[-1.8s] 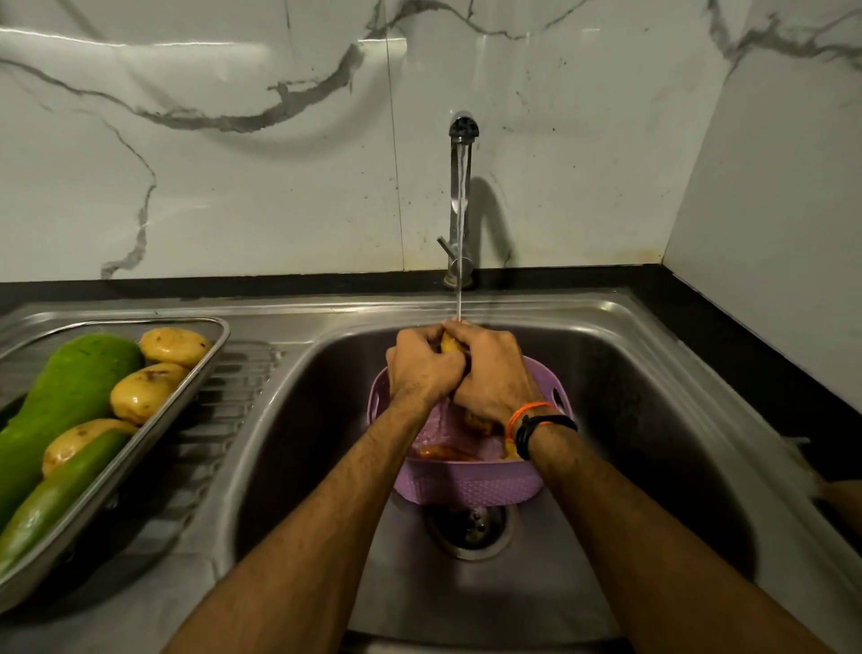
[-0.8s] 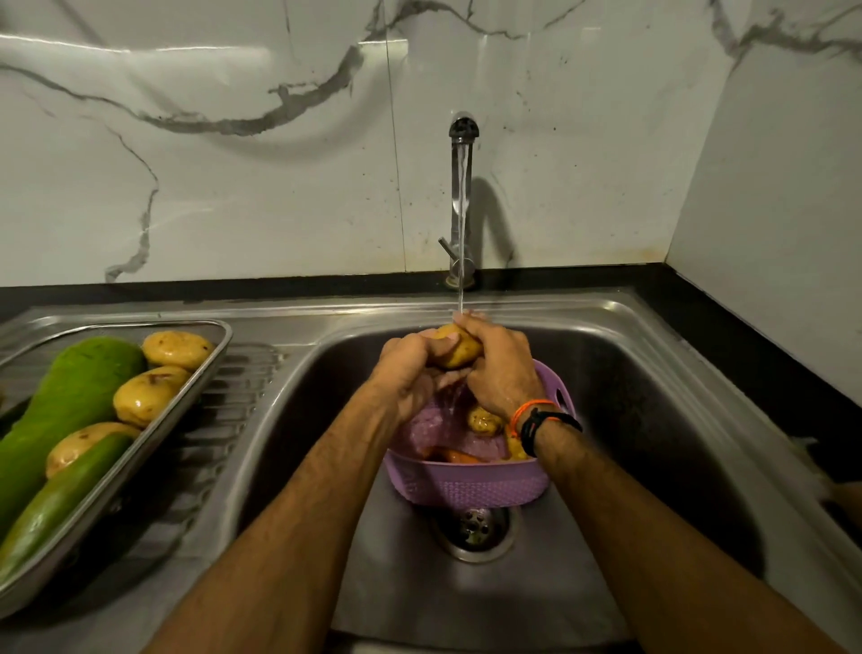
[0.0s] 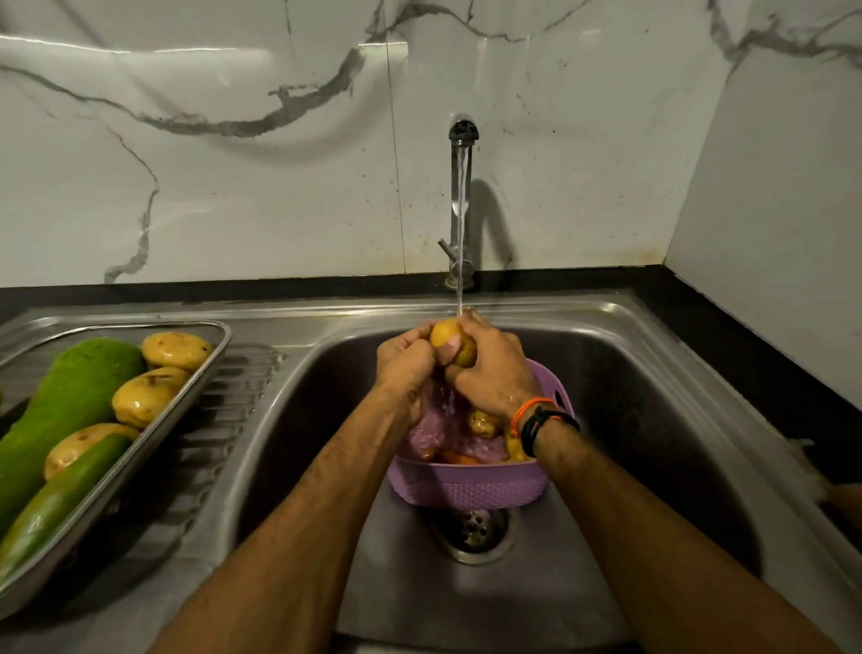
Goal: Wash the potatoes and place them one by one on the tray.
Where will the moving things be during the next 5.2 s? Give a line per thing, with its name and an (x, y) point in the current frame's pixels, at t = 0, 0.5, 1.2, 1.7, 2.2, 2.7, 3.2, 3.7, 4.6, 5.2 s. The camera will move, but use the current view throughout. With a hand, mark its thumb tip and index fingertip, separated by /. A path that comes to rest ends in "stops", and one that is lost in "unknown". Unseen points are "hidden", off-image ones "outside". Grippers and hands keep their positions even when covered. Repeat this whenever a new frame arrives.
left hand: (458, 344)/(459, 324) (457, 347)/(459, 329) (460, 347)/(460, 330) (454, 356)/(450, 324) (465, 358)/(453, 322) (470, 356)/(466, 333) (432, 334)/(444, 338) (455, 357)/(461, 327) (458, 348)/(459, 323) (459, 348)/(452, 340)
right hand: (450, 369)/(456, 313) (446, 369)/(439, 328) (452, 368)/(451, 326) (449, 370)/(451, 320) (452, 383)/(453, 317) (454, 372)/(450, 319) (443, 365)/(449, 318) (464, 310)/(446, 324) (466, 296)/(452, 324) (478, 330)/(475, 326)

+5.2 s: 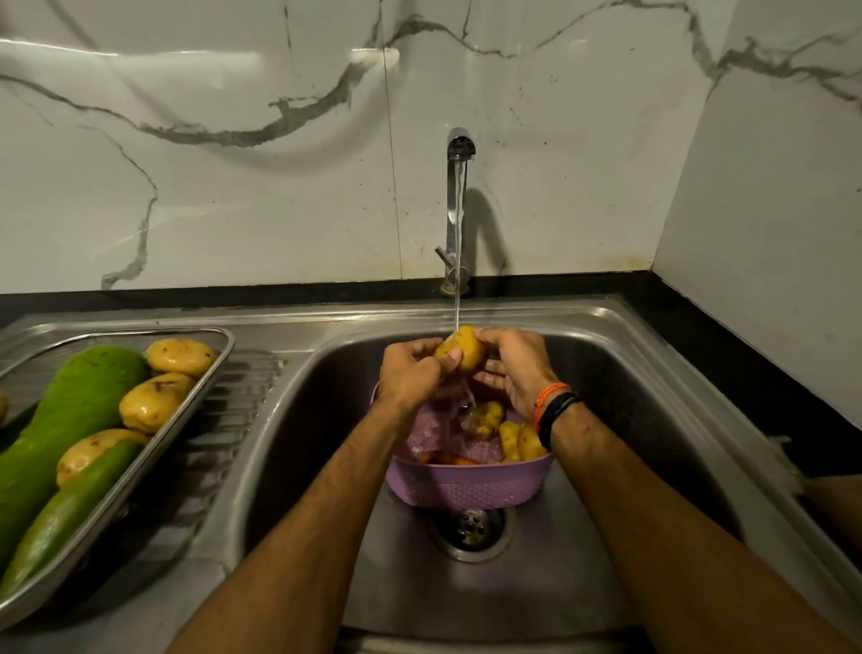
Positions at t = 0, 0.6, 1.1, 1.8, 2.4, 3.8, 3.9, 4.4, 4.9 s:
yellow oval potato: (461, 351) (461, 345) (451, 337) (448, 331) (445, 331) (452, 344) (452, 340) (452, 344) (461, 347)
left hand: (457, 352)/(450, 344) (448, 348)/(456, 339) (457, 354)/(456, 326) (452, 357)/(463, 321) (450, 355)/(464, 323) (444, 356)/(455, 344) (446, 347)/(455, 342) (446, 345)/(456, 348) (475, 355)/(439, 330)
right hand: (475, 334)/(472, 330) (471, 319)/(456, 319) (460, 314)/(446, 323) (464, 301)/(445, 323) (449, 306)/(440, 325) (441, 334)/(442, 313) (443, 332)/(451, 312) (438, 336)/(444, 316) (469, 332)/(468, 325)

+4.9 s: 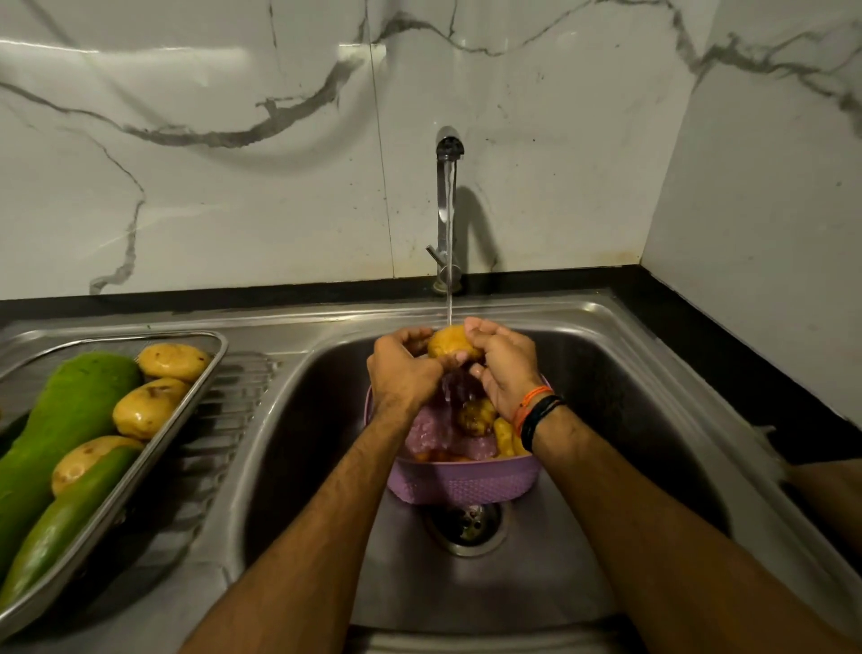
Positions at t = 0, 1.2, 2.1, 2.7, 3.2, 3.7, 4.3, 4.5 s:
yellow oval potato: (454, 345) hidden (456, 338) (448, 350) (402, 361) (379, 365) (348, 369) (336, 371)
left hand: (468, 353)/(432, 329) (468, 348)/(475, 331) (454, 347)/(441, 334) (385, 319)/(431, 339) (407, 314)/(424, 335) (378, 422)/(376, 409) (370, 476)/(364, 447) (351, 398)/(350, 364)
right hand: (462, 330)/(461, 323) (464, 332)/(461, 329) (485, 325)/(470, 321) (506, 324)/(467, 333) (459, 314)/(430, 327) (405, 432)/(398, 434) (394, 464)/(399, 447) (391, 465)/(399, 442)

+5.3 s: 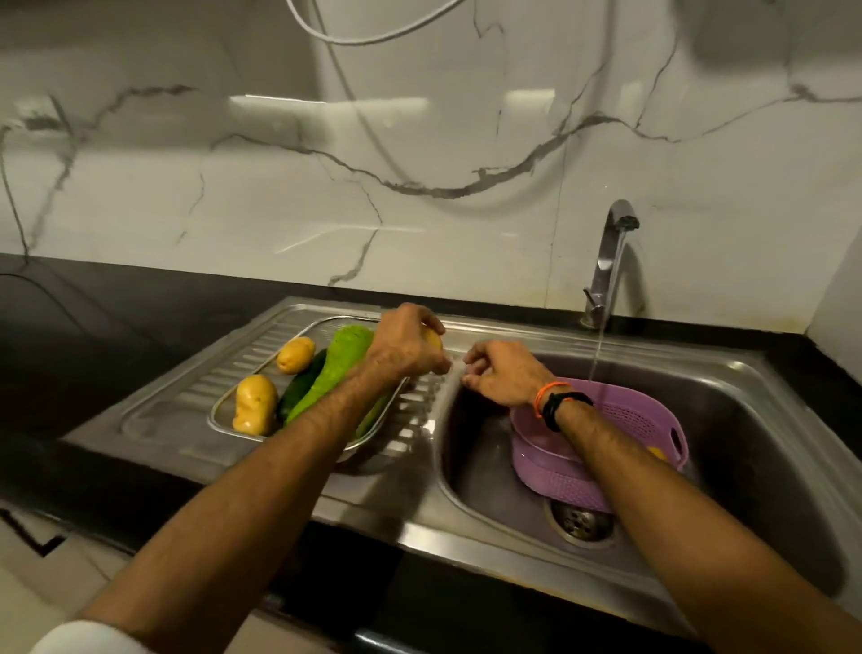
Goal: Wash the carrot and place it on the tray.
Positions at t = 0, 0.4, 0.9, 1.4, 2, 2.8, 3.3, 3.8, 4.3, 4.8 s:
yellow oval potato: (431, 341) (382, 353) (384, 360) (360, 360) stops
small orange carrot: hidden hidden hidden hidden hidden hidden (591, 419) (585, 405) (590, 379) (599, 382)
left hand: (450, 366)/(443, 333) (404, 368)/(379, 321) (396, 359)/(382, 316) (553, 414)/(539, 384) (586, 459)/(578, 445) (574, 480)/(572, 469) (580, 435)/(579, 428) (584, 404)/(590, 402) (589, 379)/(600, 374) (595, 382)/(602, 372)
right hand: (468, 378)/(466, 366) (415, 371)/(414, 358) (430, 372)/(428, 354) (603, 407)/(601, 394) (620, 448)/(619, 442) (623, 458)/(622, 454) (614, 457)/(622, 448) (595, 440)/(605, 401) (589, 416)/(593, 359) (584, 407)/(593, 357)

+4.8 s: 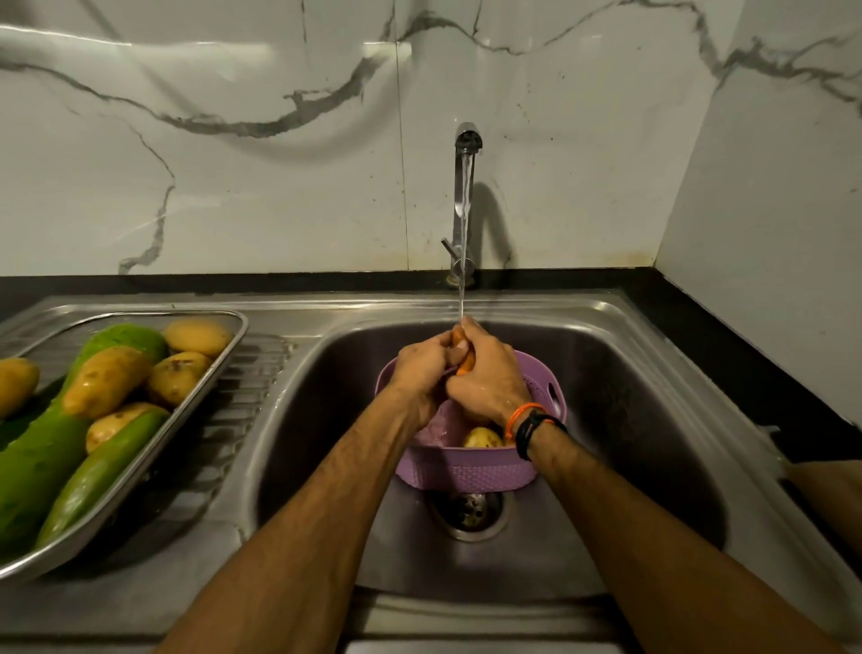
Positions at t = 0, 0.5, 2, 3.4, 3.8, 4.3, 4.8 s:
right hand: (452, 382)/(458, 319) (450, 382)/(441, 336) (452, 374)/(452, 344) (454, 373)/(446, 337) (453, 370)/(444, 333) (451, 369)/(443, 327) (454, 365)/(443, 334)

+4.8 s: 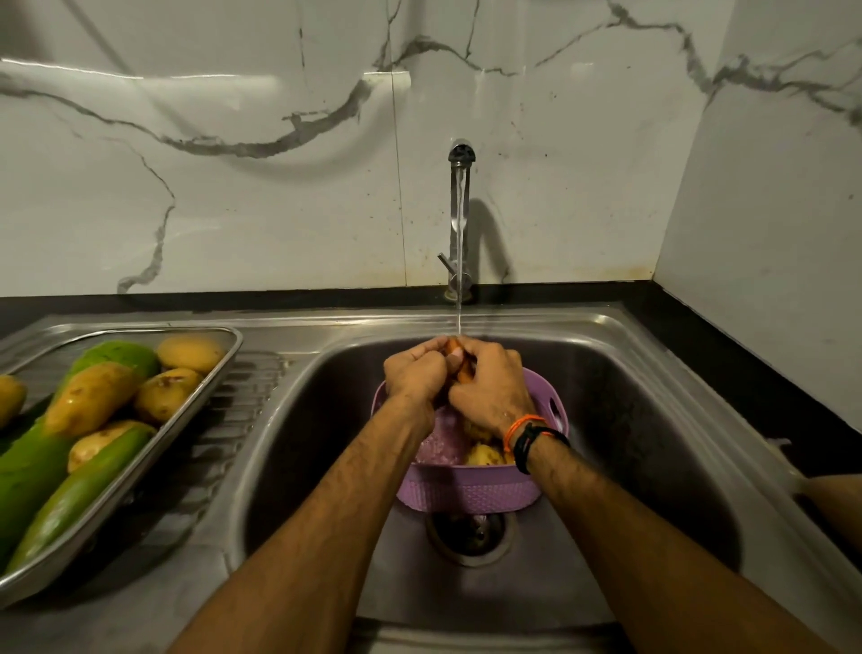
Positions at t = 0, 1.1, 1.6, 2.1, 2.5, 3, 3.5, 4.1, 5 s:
small orange carrot: (459, 363) (450, 367) (454, 365) (458, 364) (463, 362) (454, 361) (461, 360) (449, 348) (456, 363)
right hand: (451, 379)/(440, 348) (446, 390)/(452, 322) (445, 390)/(449, 329) (450, 375)/(441, 342) (453, 382)/(446, 346) (448, 378)/(440, 339) (454, 381)/(445, 340) (436, 395)/(442, 338) (451, 386)/(452, 332)

